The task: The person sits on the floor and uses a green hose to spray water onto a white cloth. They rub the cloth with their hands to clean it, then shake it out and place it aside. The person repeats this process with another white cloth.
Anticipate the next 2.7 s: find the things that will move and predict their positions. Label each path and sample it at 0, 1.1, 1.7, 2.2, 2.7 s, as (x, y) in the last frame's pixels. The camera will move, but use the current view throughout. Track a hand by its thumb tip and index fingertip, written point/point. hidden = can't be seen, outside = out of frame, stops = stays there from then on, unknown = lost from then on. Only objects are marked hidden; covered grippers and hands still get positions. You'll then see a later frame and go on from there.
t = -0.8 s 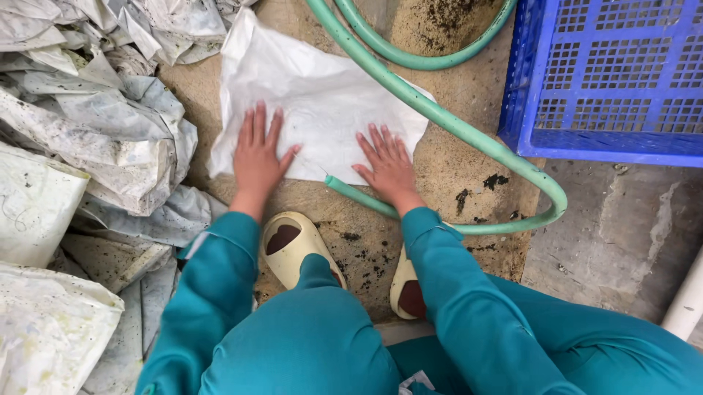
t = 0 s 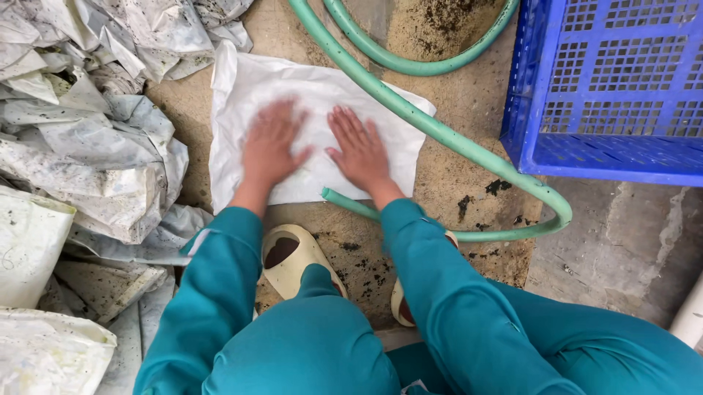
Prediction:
left hand: (306, 142)/(302, 112) (240, 197)/(204, 167) (202, 158)/(191, 147) (207, 171)/(201, 163) (212, 164)/(211, 154)
right hand: (329, 146)/(333, 115) (405, 200)/(412, 191) (428, 156)/(436, 150) (428, 156)/(433, 163) (443, 152)/(439, 156)

